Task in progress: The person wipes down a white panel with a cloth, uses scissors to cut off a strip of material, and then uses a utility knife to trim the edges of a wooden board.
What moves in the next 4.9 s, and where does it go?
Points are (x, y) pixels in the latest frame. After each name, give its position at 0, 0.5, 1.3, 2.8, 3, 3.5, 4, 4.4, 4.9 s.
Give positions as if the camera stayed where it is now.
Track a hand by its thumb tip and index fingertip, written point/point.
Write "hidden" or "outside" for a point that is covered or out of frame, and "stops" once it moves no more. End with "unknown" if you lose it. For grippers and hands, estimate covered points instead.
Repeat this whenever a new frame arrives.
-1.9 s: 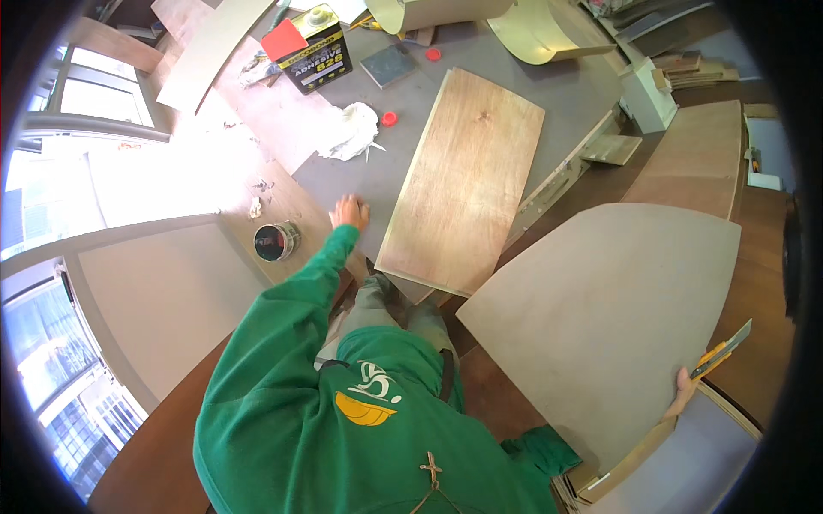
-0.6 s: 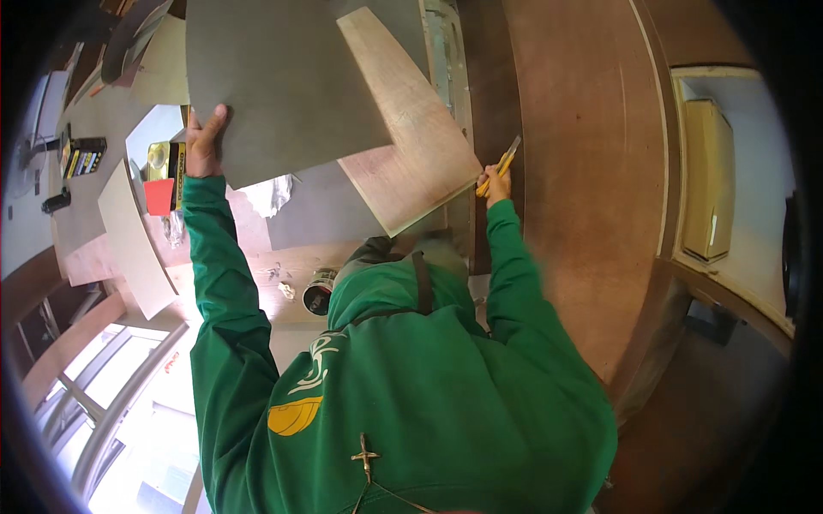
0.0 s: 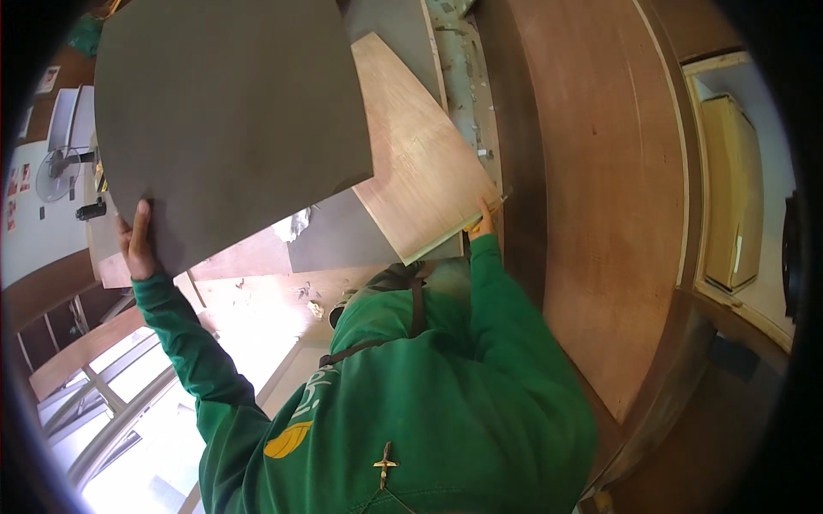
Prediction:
gray laminate sheet: (225, 109) (190, 160) (364, 128) (459, 177) stops
plywood board: (414, 154) (418, 110) (649, 20) (395, 156) (418, 147) (398, 169) (386, 227) (378, 195) (377, 175)
yellow utility knife: (486, 217) (562, 119) hidden hidden hidden outside (348, 93) (419, 94) (423, 88)
left hand: (142, 207)/(135, 190) (135, 272)/(121, 247) (254, 221)/(246, 191) (334, 192)/(312, 190) (348, 192)/(363, 179) (361, 293)/(359, 289) (381, 330)/(384, 332) (373, 304)/(373, 308) (352, 147)/(342, 145)
right hand: (482, 201)/(481, 198) (526, 107)/(539, 103) unknown

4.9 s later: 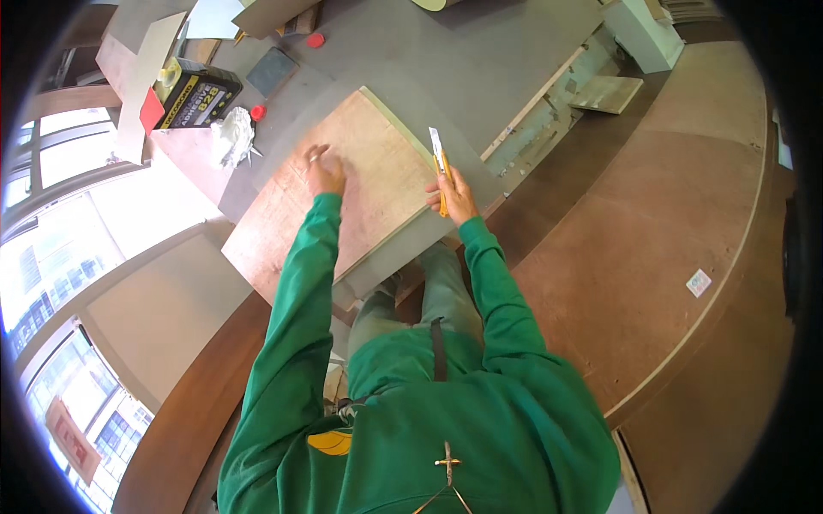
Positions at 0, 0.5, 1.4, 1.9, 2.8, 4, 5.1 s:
yellow utility knife: (441, 167) (402, 127) (378, 111) (373, 110) (419, 155) (470, 221) (376, 111)
left hand: (334, 157)/(328, 147) (358, 115)/(352, 105) unknown
right hand: (439, 176)/(437, 166) (406, 144)/(407, 126) (387, 128)/(388, 107) (381, 126)/(382, 109) (431, 173)/(428, 152) (477, 239)/(477, 214) (385, 129)/(381, 101)

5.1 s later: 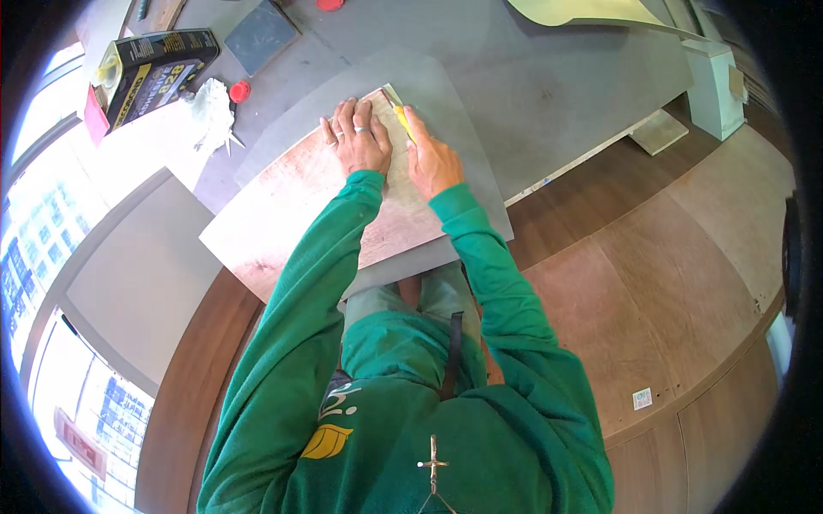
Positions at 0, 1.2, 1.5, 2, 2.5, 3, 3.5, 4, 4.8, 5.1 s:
yellow utility knife: (404, 121) (433, 170) (452, 206) (470, 249) (483, 271) (412, 123) (404, 118) (408, 125) (462, 226) (472, 249)
right hand: (409, 148)/(412, 108) (441, 196)/(440, 161) (460, 232)/(460, 198) (475, 271)/(479, 240) (483, 289)/(491, 258) (418, 149)/(420, 110) (411, 146)/(412, 108) (421, 151)/(415, 115) (469, 249)/(469, 218) (475, 269)/(478, 239)

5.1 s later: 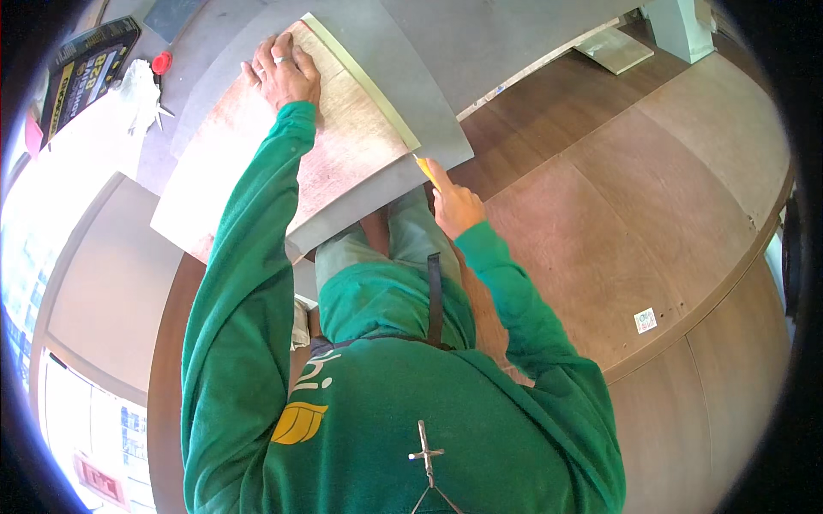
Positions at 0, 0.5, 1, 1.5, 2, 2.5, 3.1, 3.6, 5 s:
yellow utility knife: (428, 172) (444, 188) (340, 44) (330, 45) (331, 46) (384, 112) (423, 168) (449, 200) (325, 41)
right hand: (435, 194)/(432, 160) (448, 205)/(449, 169) (345, 65)/(342, 27) (345, 68)/(336, 30) (345, 70)/(336, 35) (399, 137)/(387, 102) (433, 194)/(431, 158) (452, 221)/(455, 187) (340, 67)/(331, 30)

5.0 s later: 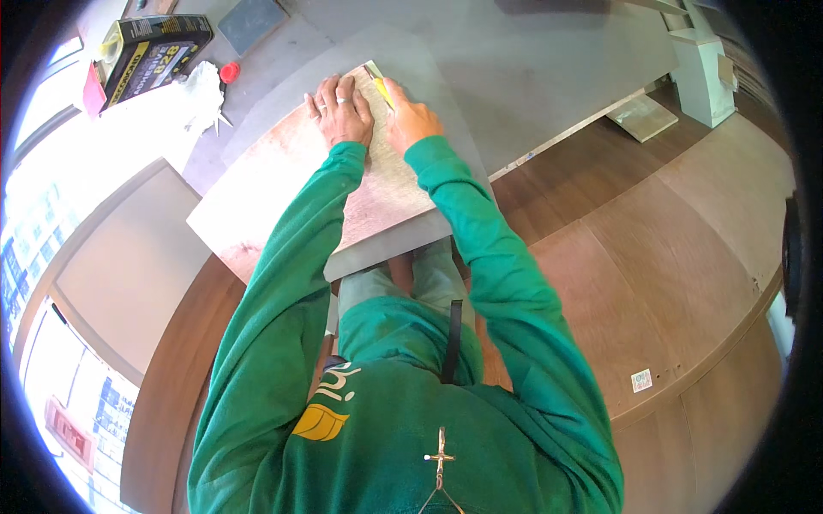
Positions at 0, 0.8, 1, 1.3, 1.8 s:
yellow utility knife: (382, 90) (442, 196) (451, 218) (460, 238) (430, 137)
right hand: (392, 118)/(389, 81) (446, 220)/(448, 186) (455, 239)/(459, 206) (463, 261)/(469, 231) (433, 162)/(439, 123)

